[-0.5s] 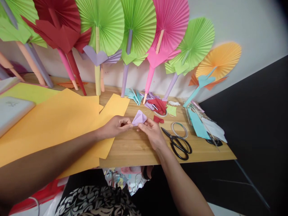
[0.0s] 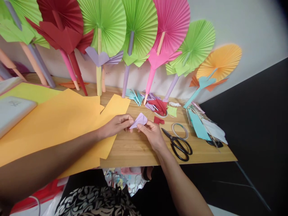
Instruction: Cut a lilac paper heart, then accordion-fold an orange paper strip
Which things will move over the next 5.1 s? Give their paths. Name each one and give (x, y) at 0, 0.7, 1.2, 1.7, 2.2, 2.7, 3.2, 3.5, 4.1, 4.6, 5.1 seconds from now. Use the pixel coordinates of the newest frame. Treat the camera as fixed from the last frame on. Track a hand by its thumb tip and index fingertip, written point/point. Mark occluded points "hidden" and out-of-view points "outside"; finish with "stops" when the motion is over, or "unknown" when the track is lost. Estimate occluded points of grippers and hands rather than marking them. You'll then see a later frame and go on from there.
lilac paper heart: (140, 121) (137, 121) (137, 117) (137, 119) (140, 122) (139, 122) (139, 121) (138, 124) (138, 126) (138, 128) (136, 118)
left hand: (135, 122)/(131, 128) (135, 122)/(130, 120) (134, 119)/(133, 116) (134, 120)/(133, 119) (135, 123)/(137, 122) (137, 127)/(137, 126) (137, 124)/(134, 129) (136, 124)/(135, 130) (134, 124)/(137, 128) (136, 127)/(137, 131) (135, 119)/(132, 123)
right hand: (137, 125)/(139, 128) (144, 119)/(140, 115) (138, 123)/(140, 114) (145, 118)/(144, 113) (141, 126)/(140, 124) (140, 125)/(143, 129) (141, 123)/(142, 114) (143, 122)/(143, 119) (143, 123)/(143, 123) (143, 124)/(144, 126) (136, 124)/(137, 127)

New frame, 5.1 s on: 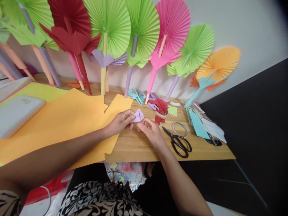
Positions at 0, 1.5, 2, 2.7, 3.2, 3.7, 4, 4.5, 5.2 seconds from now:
lilac paper heart: (138, 116) (140, 122) (139, 125) (141, 121) (141, 120) (142, 118) (141, 119) (136, 119) (136, 117)
left hand: (138, 117)/(135, 120) (138, 120)/(140, 115) (137, 122)/(142, 116) (137, 122)/(132, 125) (138, 120)/(132, 124) (138, 120)/(129, 124) (138, 121)/(133, 124) (137, 119)/(130, 123) (137, 119)/(133, 122)
right hand: (139, 122)/(140, 125) (152, 123)/(148, 113) (146, 126)/(141, 123) (149, 118)/(145, 122) (142, 123)/(145, 128) (145, 122)/(146, 128) (144, 123)/(146, 129) (161, 127)/(159, 129) (179, 145)/(177, 137)

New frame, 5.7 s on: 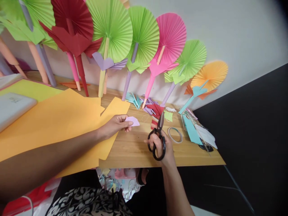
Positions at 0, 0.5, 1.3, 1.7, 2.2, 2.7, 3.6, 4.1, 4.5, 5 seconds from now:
lilac paper heart: (133, 121) (131, 122) (130, 122) (130, 123) (130, 123) (130, 123) (132, 129) (132, 135) stops
black scissors: (158, 137) (145, 145) (141, 145) (141, 145) (140, 145) (140, 145) (142, 155) (143, 159) stops
left hand: (135, 124)/(131, 126) (135, 123)/(128, 127) (134, 123)/(125, 127) (134, 123)/(125, 127) (134, 123)/(125, 127) (134, 123)/(125, 126) (136, 131)/(128, 133) (134, 137)/(128, 136) (134, 138)/(126, 137) (134, 138)/(126, 137)
right hand: (152, 134)/(150, 126) (141, 139)/(136, 131) (136, 139)/(131, 132) (136, 139)/(132, 131) (136, 139)/(131, 134) (136, 139)/(131, 135) (138, 151)/(133, 143) (138, 155)/(135, 150) (137, 156)/(133, 149) (136, 156)/(133, 146)

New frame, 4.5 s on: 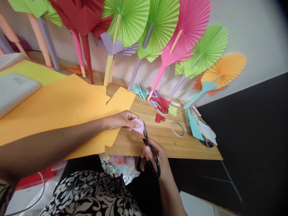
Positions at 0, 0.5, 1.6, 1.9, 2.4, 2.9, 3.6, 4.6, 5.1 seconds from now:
lilac paper heart: (138, 125) (138, 126) (141, 119) (145, 119) (143, 115) (142, 113) (141, 113) (147, 116) (145, 113)
black scissors: (148, 149) (148, 149) (169, 136) stops
left hand: (141, 128)/(133, 127) (141, 128)/(132, 127) (142, 117)/(139, 124) (145, 121)/(140, 129) (143, 115)/(140, 121) (144, 117)/(138, 121) (143, 121)/(134, 125) (144, 125)/(136, 126) (145, 121)/(136, 123)
right hand: (143, 146)/(138, 140) (142, 145)/(138, 136) (139, 119)/(138, 112) (143, 116)/(140, 112) (145, 116)/(146, 109) (147, 114)/(149, 106) (155, 112)/(159, 104) (146, 120)/(150, 115) (146, 110)/(151, 104)

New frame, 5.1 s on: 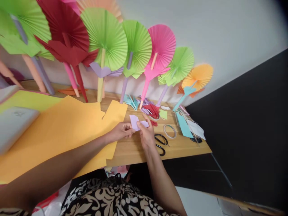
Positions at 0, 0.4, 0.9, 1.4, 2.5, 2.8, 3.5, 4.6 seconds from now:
lilac paper heart: (138, 124) (138, 123) (153, 129) (163, 148) (162, 148) (168, 151) (180, 155) (151, 115)
folded orange paper strip: (69, 92) (69, 92) (69, 92) (69, 92) (77, 94) (80, 95) (155, 113) (157, 115)
left hand: (138, 132)/(131, 133) (137, 129)/(133, 133) (127, 121)/(125, 123) (69, 93)/(66, 93) unknown
right hand: (138, 122)/(143, 114) (145, 125)/(148, 118) (153, 132)/(156, 124) (165, 150)/(166, 141) (164, 149)/(165, 141) (169, 152)/(171, 144) (181, 157)/(181, 150) (161, 126)/(158, 122)

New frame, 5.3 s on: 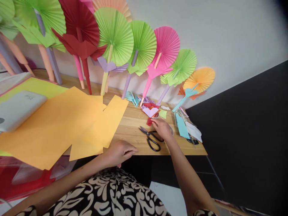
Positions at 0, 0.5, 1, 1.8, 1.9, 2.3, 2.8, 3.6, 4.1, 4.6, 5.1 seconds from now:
turquoise paper sheet: (182, 126) (182, 126) (182, 126) (182, 126) (182, 126) (180, 124) (191, 122) (176, 126) stops
small white paper scrap: (165, 107) (165, 107) (165, 107) (165, 107) (165, 107) (165, 107) (165, 107) (165, 107) (165, 107) (165, 107) (172, 108)
right hand: (154, 122)/(150, 121) (151, 122)/(151, 120) (149, 125)/(151, 123) (172, 103)/(169, 103) unknown

